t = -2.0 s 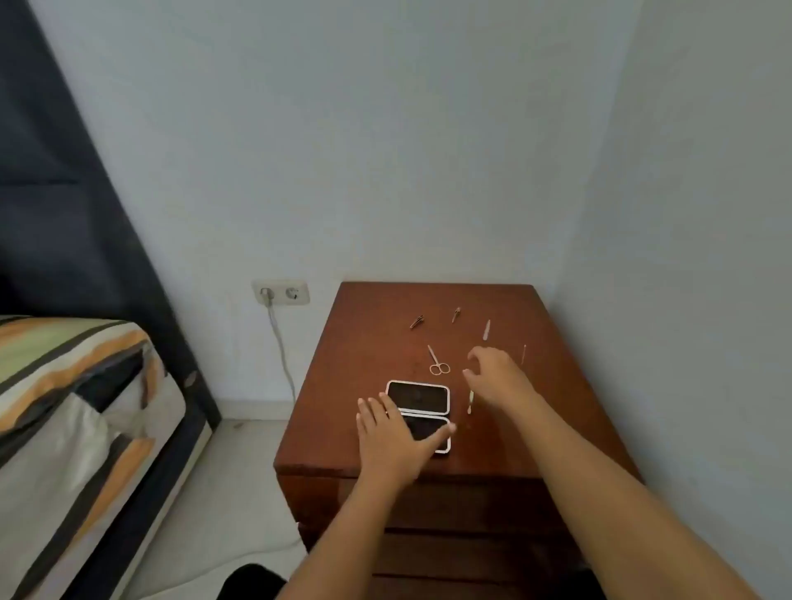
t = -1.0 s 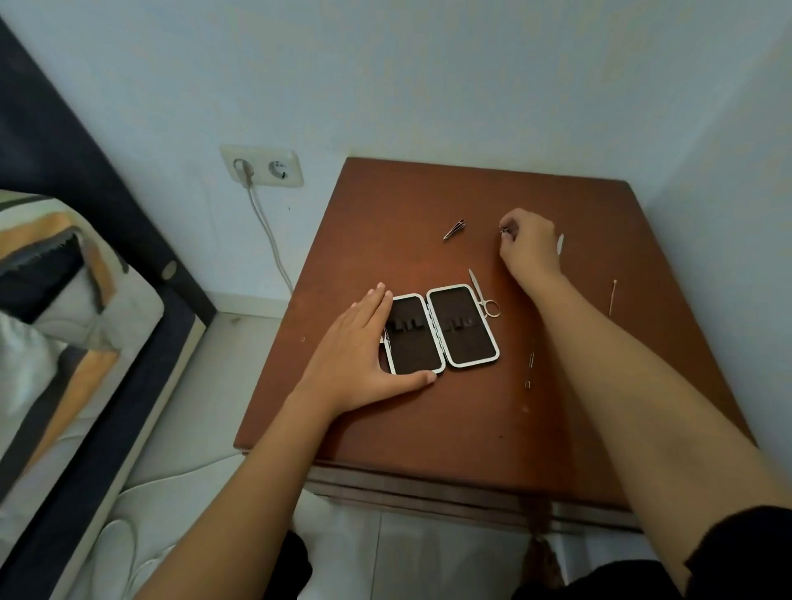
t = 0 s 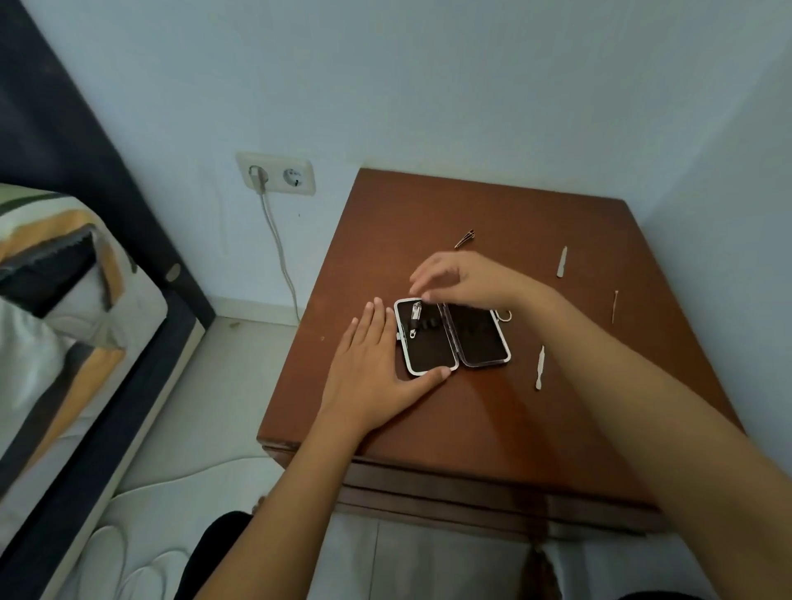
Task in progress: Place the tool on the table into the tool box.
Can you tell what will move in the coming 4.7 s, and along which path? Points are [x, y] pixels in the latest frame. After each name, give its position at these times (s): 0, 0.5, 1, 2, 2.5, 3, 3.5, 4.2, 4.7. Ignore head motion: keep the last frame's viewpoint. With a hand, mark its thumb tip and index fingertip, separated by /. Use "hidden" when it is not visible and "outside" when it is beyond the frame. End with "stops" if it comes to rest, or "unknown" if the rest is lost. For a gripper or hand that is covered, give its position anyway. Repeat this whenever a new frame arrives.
large silver nail clipper: [464, 240] [461, 242] [431, 307] [435, 321] stops
small nail scissors: [500, 312] [500, 312] [500, 312] [500, 312] [495, 298] [495, 294] [445, 345] [434, 347] [425, 341]
left hand: [447, 366]/[393, 293] [449, 365]/[394, 292] [450, 365]/[397, 295] [450, 368]/[398, 298] [448, 369]/[408, 296] [450, 366]/[406, 294] [437, 368]/[399, 298] [426, 362]/[399, 299] [426, 362]/[399, 300]
right hand: [423, 299]/[413, 296] [466, 246]/[452, 245] [426, 302]/[424, 292] [426, 331]/[417, 314] [506, 307]/[509, 314] [508, 298]/[508, 311] [456, 357]/[465, 377] [446, 351]/[448, 357] [438, 366]/[429, 345]

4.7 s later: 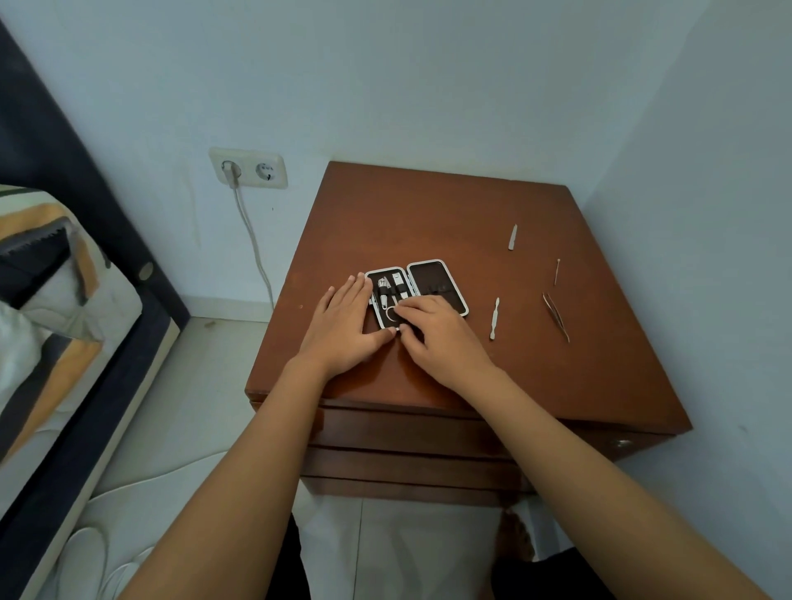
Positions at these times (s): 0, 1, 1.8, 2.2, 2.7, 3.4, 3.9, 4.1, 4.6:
metal tweezers: [556, 317] [487, 262] [428, 276] [437, 288] stops
metal cuticle pusher: [495, 318] [495, 318] [495, 318] [495, 318] [506, 314] [487, 304] [463, 302] [460, 300] [451, 289]
left hand: [395, 323]/[369, 270] [409, 326]/[369, 271] stops
right hand: [405, 324]/[397, 308] [491, 254]/[493, 236] [426, 274]/[418, 258] [434, 298]/[432, 276] [494, 312]/[501, 313] [487, 302]/[484, 311] [460, 299]/[459, 305] [460, 294]/[458, 298] [452, 315]/[457, 294]

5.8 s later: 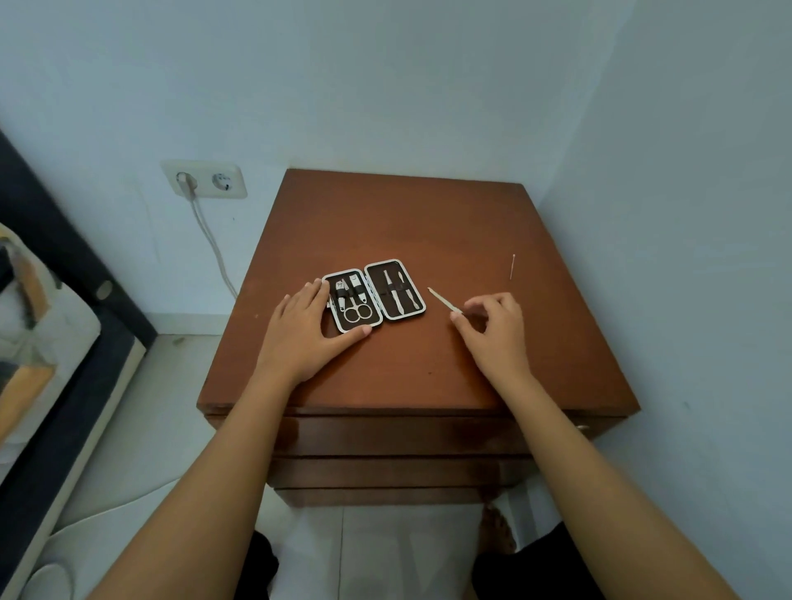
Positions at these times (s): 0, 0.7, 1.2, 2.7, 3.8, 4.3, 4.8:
pointed metal nail file: [445, 301] [439, 305] [396, 312] [386, 297] stops
thin metal ear pick: [512, 266] [512, 266] [512, 266] [512, 266] [453, 310] [442, 313] [414, 298]
right hand: [454, 313]/[461, 309] [454, 307]/[456, 314] [410, 315]/[407, 319] [394, 321]/[398, 298] [460, 328]/[454, 308] [452, 311]/[451, 318] [424, 297]/[418, 299]

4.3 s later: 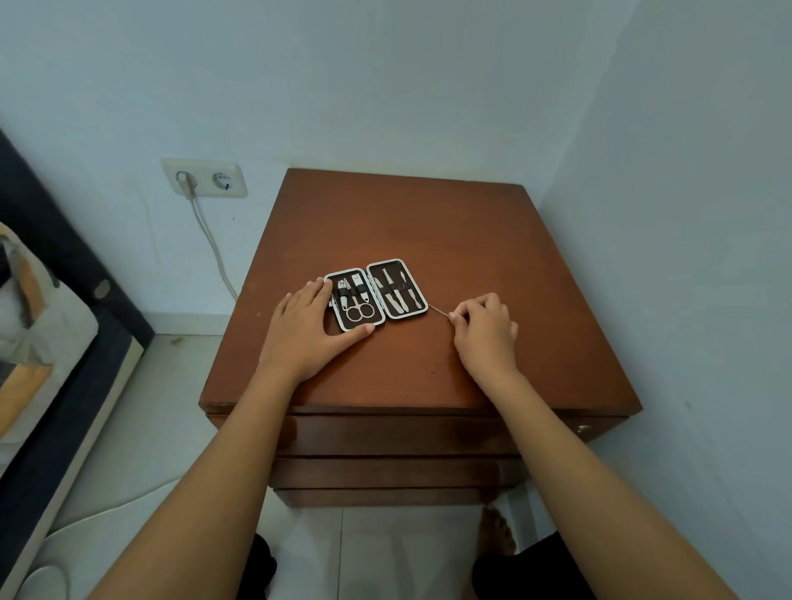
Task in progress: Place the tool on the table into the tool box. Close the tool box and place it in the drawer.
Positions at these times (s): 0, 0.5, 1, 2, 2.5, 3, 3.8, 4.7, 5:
checkered manicure case: [376, 294] [374, 295] [374, 294] [375, 295] [376, 293] [397, 288] [400, 299] [402, 306] [402, 306]
thin metal ear pick: [444, 313] [415, 297] [405, 300] [402, 292] [402, 292] hidden hidden hidden hidden
wooden nightstand drawer: [415, 435] [415, 435] [415, 435] [415, 435] [415, 435] [415, 435] [415, 435] [415, 450] [423, 527]
left hand: [370, 323]/[329, 272] [371, 322]/[329, 272] [370, 322]/[329, 272] [371, 323]/[329, 273] [368, 323]/[333, 272] [374, 329]/[364, 289] [376, 303]/[355, 278] [227, 415]/[219, 398] [188, 510]/[177, 486]
right hand: [455, 311]/[453, 317] [427, 297]/[420, 298] [410, 303]/[410, 304] [411, 318]/[410, 298] [427, 301]/[434, 315] [442, 255]/[442, 261] [416, 298]/[422, 282] [613, 421]/[622, 411] [654, 508]/[660, 490]

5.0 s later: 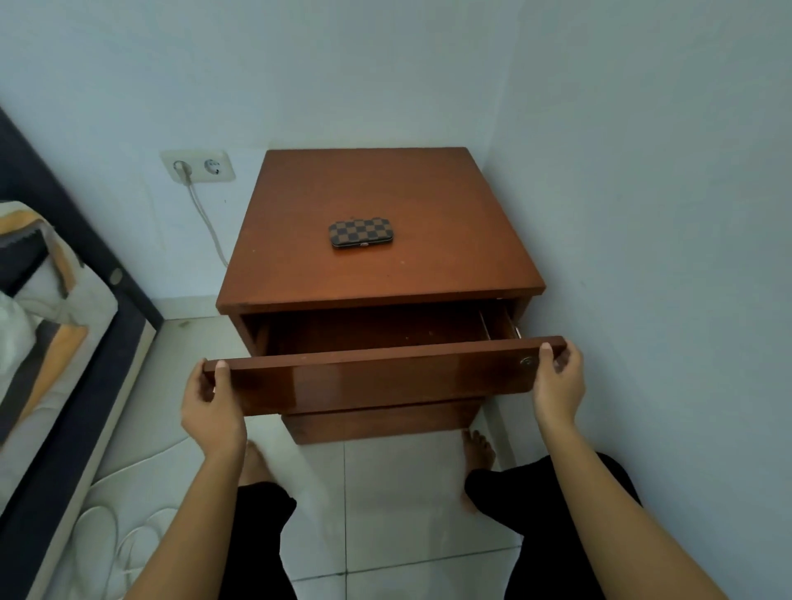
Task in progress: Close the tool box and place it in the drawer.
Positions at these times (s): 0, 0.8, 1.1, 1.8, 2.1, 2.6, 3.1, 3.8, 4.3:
checkered manicure case: [361, 233] [361, 233] [355, 232] [370, 300] [370, 353] [386, 365] [390, 372] hidden hidden
wooden nightstand drawer: [386, 377] [402, 409] [402, 409] [402, 409] [402, 409] [402, 409] [403, 417] [390, 346] [386, 328]
left hand: [216, 364]/[206, 360] [305, 277]/[287, 254] [320, 259]/[298, 236] [320, 262]/[297, 240] [321, 262]/[298, 241] [318, 263]/[302, 245] [370, 408]/[353, 338] [361, 338]/[325, 282] [346, 320]/[322, 288]
right hand: [548, 345]/[557, 339] [441, 276]/[449, 254] [348, 238]/[353, 207] [347, 315]/[361, 278] [346, 371]/[355, 333] [366, 376]/[371, 350] [402, 419]/[397, 359] [396, 336]/[398, 284] [400, 319]/[400, 291]

